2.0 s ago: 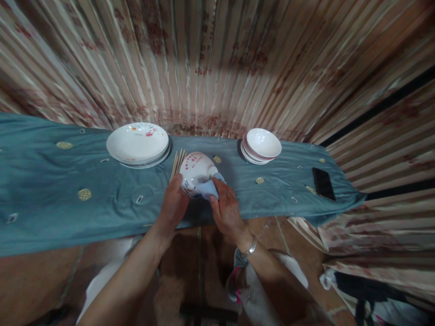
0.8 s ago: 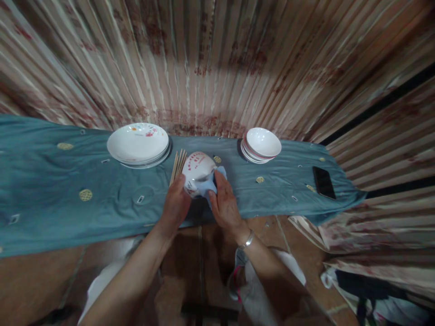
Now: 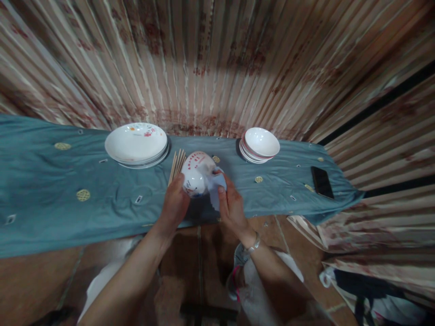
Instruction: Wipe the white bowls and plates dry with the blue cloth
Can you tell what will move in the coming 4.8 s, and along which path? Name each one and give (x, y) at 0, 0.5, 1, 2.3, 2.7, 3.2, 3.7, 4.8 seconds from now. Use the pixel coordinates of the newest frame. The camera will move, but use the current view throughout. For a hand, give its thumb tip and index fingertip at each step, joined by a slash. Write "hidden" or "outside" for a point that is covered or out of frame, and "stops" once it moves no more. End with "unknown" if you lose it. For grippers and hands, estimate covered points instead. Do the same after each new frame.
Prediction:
white bowl with red pattern: (198, 172) (200, 173) (199, 172) (199, 173) (203, 172) (208, 176) (203, 177) (200, 175)
light blue cloth: (216, 187) (218, 169) (212, 171) (217, 190) (213, 195) (217, 178) (206, 168) (219, 170)
left hand: (186, 171)/(194, 166) (189, 172)/(195, 169) (188, 173)/(194, 168) (185, 170)/(191, 167) (190, 172)/(195, 171) (196, 176)/(199, 181) (194, 177)/(196, 179) (184, 171)/(190, 169)
right hand: (221, 189)/(217, 171) (216, 182)/(211, 166) (207, 190)/(202, 171) (219, 188)/(218, 174) (216, 192)/(216, 174) (219, 185)/(218, 162) (207, 177)/(201, 159) (220, 165)/(214, 160)

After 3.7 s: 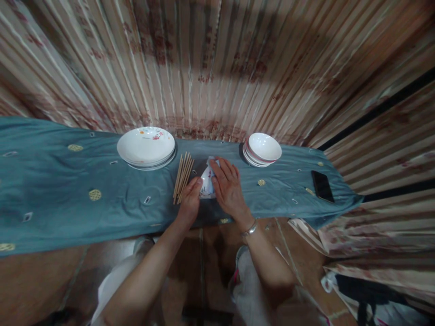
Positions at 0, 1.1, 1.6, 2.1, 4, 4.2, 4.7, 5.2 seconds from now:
white bowl with red pattern: (210, 179) (206, 177) (200, 170) hidden (272, 141) (270, 144) (267, 144) (266, 146)
light blue cloth: (213, 170) (224, 173) (210, 195) (216, 205) (268, 169) (266, 169) (251, 173) (234, 178)
left hand: (202, 179)/(203, 181) (192, 173)/(197, 171) (186, 168)/(193, 166) unknown
right hand: (214, 179)/(209, 162) (225, 168)/(219, 163) (214, 183)/(208, 182) (213, 191)/(210, 203) (277, 153)/(265, 160) (276, 152)/(263, 160) unknown

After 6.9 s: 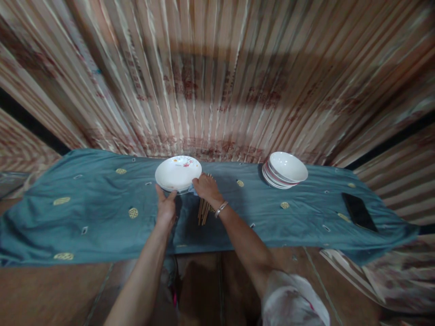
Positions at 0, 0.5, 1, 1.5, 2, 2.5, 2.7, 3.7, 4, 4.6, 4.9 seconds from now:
light blue cloth: hidden hidden (203, 190) (235, 215) (260, 209) (248, 203) (249, 203) (245, 197) (248, 205) (240, 226) (233, 212)
small white floral plate: (179, 172) (180, 171) (186, 172) (219, 184) (231, 195) (242, 208) (241, 208) (241, 207) (242, 207) stops
right hand: (196, 179)/(198, 181) (196, 178)/(201, 176) (207, 179)/(206, 177) (238, 198)/(233, 194) (265, 193)/(256, 198) (260, 201)/(252, 194) (252, 210)/(244, 202) (246, 208)/(240, 200) (251, 215)/(245, 216) (239, 226)/(232, 224) (236, 222)/(225, 211)

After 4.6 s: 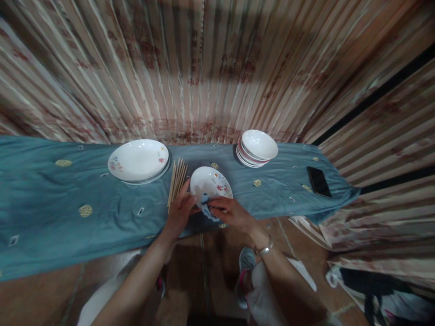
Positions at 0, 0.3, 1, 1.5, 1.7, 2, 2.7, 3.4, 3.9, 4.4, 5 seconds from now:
light blue cloth: (210, 210) (202, 197) (215, 182) (215, 205) (211, 210) (205, 200) (203, 174) (216, 178) (222, 197) (214, 208) (207, 190)
left hand: (199, 195)/(190, 180) (201, 195)/(190, 180) (202, 197)/(191, 181) (203, 196)/(193, 180) (203, 197)/(194, 180) (203, 196)/(193, 180) (205, 197)/(194, 180) (204, 198)/(195, 180) (204, 197)/(194, 180) (205, 198)/(196, 180) (208, 200)/(199, 181)
right hand: (209, 210)/(203, 209) (205, 207)/(194, 197) (212, 196)/(208, 183) (218, 209)/(211, 207) (215, 212)/(207, 213) (208, 205)/(196, 202) (205, 187)/(199, 170) (217, 190)/(213, 181) (225, 201)/(223, 200) (219, 212)/(215, 212) (210, 199)/(205, 193)

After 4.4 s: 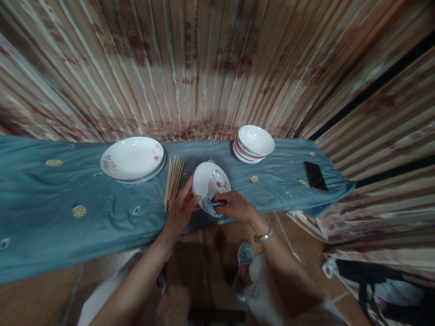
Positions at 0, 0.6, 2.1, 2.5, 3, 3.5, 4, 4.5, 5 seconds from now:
light blue cloth: (211, 206) (203, 187) (219, 189) (216, 204) (211, 207) (202, 191) (209, 172) (214, 172) (223, 184)
left hand: (201, 195)/(192, 178) (204, 198)/(195, 178) (204, 200)/(195, 179) (204, 200)/(196, 178) stops
right hand: (216, 209)/(212, 209) (207, 196)/(202, 190) (221, 195)/(219, 195) (219, 205)/(221, 207) (207, 209)/(209, 209) (200, 194)/(202, 194) (206, 172)/(205, 173) (216, 172)/(215, 171) (225, 186)/(225, 187)

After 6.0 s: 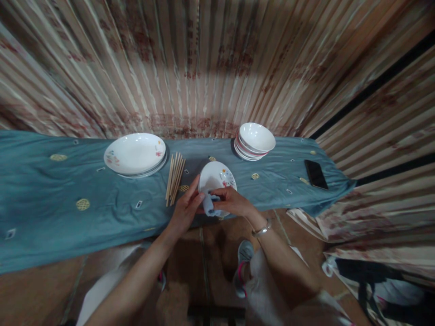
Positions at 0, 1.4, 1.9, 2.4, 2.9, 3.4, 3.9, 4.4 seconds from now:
light blue cloth: (211, 204) (212, 192) (213, 176) (208, 197) (218, 208) (226, 188) (223, 176) (211, 168)
left hand: (206, 192)/(200, 176) (210, 201)/(198, 175) stops
right hand: (206, 209)/(206, 207) (214, 198)/(215, 201) (216, 182)/(211, 177) (209, 200)/(201, 199) (224, 210)/(217, 209) (229, 196)/(227, 197) (227, 180)/(224, 173) (215, 173)/(214, 161)

